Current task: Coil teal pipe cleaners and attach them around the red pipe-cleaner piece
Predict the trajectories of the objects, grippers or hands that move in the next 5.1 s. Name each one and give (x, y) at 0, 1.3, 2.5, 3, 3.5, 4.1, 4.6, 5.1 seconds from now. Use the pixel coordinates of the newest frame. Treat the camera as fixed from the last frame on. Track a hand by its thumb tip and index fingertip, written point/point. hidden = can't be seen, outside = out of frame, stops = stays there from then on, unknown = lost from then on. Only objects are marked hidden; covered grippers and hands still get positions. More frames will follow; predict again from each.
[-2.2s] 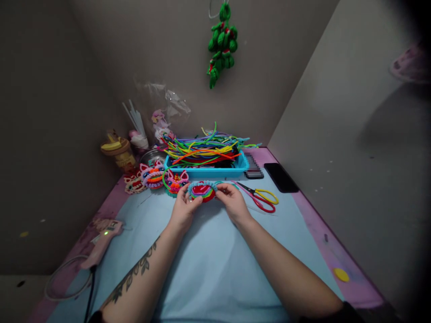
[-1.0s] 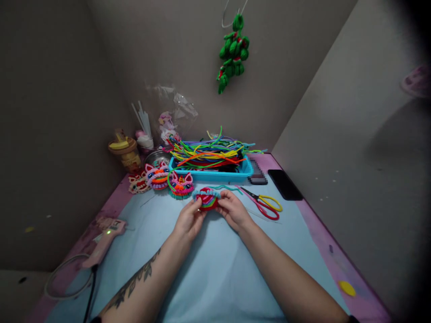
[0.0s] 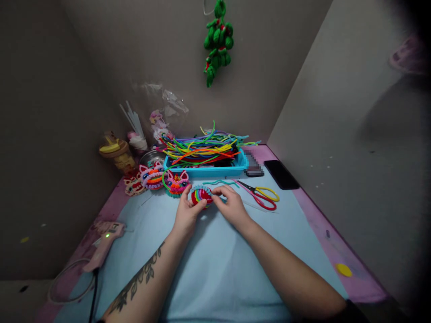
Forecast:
coiled teal pipe cleaner: (219, 196) hidden (221, 221) stops

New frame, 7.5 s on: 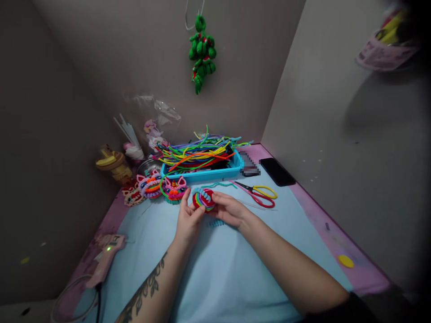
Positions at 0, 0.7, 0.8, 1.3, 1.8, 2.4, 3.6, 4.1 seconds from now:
red pipe-cleaner piece with rainbow stripes: (203, 200) (209, 202) (208, 201) (208, 201) (204, 196) (211, 199) stops
left hand: (205, 205)/(190, 189) (204, 207)/(193, 190) (204, 206)/(193, 189) (205, 206)/(193, 189) (201, 204)/(191, 191) (198, 200)/(197, 196) (202, 202)/(198, 204) (201, 204)/(197, 199)
right hand: (211, 195)/(207, 194) (210, 201)/(206, 196) (210, 201)/(207, 196) (213, 201)/(207, 188) (207, 209)/(206, 185) (209, 209)/(206, 188) (209, 204)/(212, 185) (208, 206)/(211, 187)

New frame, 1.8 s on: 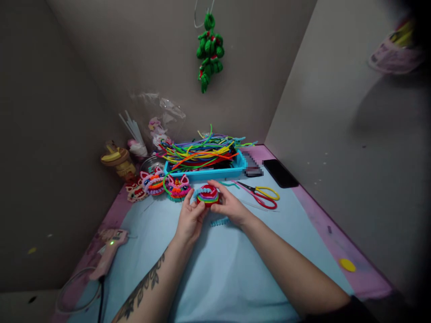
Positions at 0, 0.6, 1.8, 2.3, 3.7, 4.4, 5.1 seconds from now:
left hand: (204, 202)/(194, 190) (201, 199)/(199, 195) (205, 200)/(201, 202) (204, 202)/(200, 198) (200, 202)/(204, 193) (207, 202)/(199, 191) (198, 198)/(198, 196)
right hand: (210, 208)/(209, 184) (211, 208)/(209, 187) (212, 203)/(215, 184) (211, 205)/(214, 186) (211, 203)/(214, 187) (212, 202)/(217, 186) (218, 225)/(218, 223)

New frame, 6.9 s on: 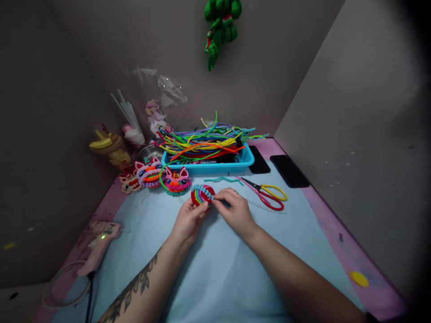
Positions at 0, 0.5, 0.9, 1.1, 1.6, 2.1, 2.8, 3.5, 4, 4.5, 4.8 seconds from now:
coiled teal pipe cleaner: (222, 202) (224, 201) (223, 201) (223, 202) (221, 203) (217, 208) (221, 227) (222, 217) (224, 205) (222, 215) (225, 220)
coiled teal pipe cleaner: (204, 191) (206, 190) (205, 190) (206, 190) (202, 191) (200, 187) (214, 190) (201, 191) (203, 194) stops
left hand: (209, 203)/(207, 197) (212, 204)/(209, 197) (211, 204)/(209, 196) (211, 204)/(208, 196) (209, 203)/(204, 194) (209, 204)/(199, 193) (208, 207)/(198, 197) (204, 198)/(204, 194) (210, 203)/(209, 196) stops
right hand: (216, 200)/(213, 202) (219, 200)/(217, 201) (217, 201)/(216, 201) (218, 200)/(215, 199) (216, 202)/(215, 202) (213, 207)/(211, 206) (213, 209)/(213, 211) (219, 201)/(216, 201) stops

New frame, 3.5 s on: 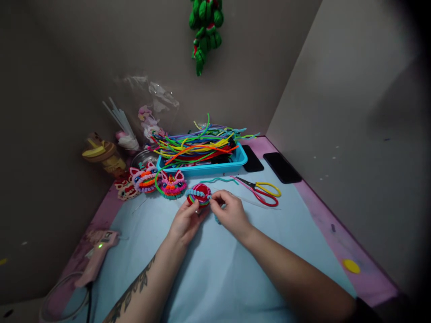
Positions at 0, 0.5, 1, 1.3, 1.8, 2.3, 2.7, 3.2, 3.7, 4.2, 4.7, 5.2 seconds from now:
coiled teal pipe cleaner: (218, 216) (218, 205) (216, 214) (219, 219) (220, 210) (219, 205) (219, 201) (219, 202) hidden hidden hidden hidden
left hand: (199, 199)/(200, 195) (205, 204)/(205, 197) (205, 203)/(205, 196) (205, 203)/(204, 195) (207, 206)/(204, 196) (207, 205)/(203, 196) (203, 201)/(202, 194) (203, 201)/(202, 194) (203, 201)/(202, 194) (204, 203)/(202, 195) (206, 208)/(204, 199) (202, 200)/(205, 193)

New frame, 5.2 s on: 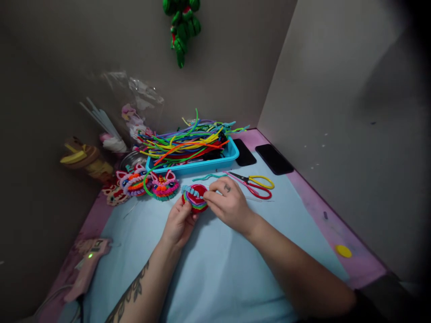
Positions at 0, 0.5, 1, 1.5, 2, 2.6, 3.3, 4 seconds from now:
red pipe-cleaner piece with rainbow stripes: (197, 198) (195, 199) (196, 195) (192, 193) (191, 195) (184, 193) (193, 197) (192, 195)
coiled teal pipe cleaner: hidden hidden (218, 215) (208, 215) (205, 216) (199, 201) (215, 187) (212, 183)
coiled teal pipe cleaner: (192, 191) (196, 192) (197, 197) (192, 191) (191, 190) (181, 188) (189, 190) (187, 191)
left hand: (192, 200)/(195, 192) (196, 202)/(197, 196) (201, 208)/(198, 199) (194, 201)/(192, 192) (196, 201)/(190, 194) (187, 198)/(186, 193) (192, 198)/(192, 194) (193, 201)/(193, 192)
right hand: (207, 198)/(204, 202) (207, 197)/(206, 202) (212, 201)/(213, 205) (203, 198)/(205, 202) (201, 199)/(207, 199) (194, 206)/(200, 199) (208, 187)/(209, 184) (210, 186)/(210, 183)

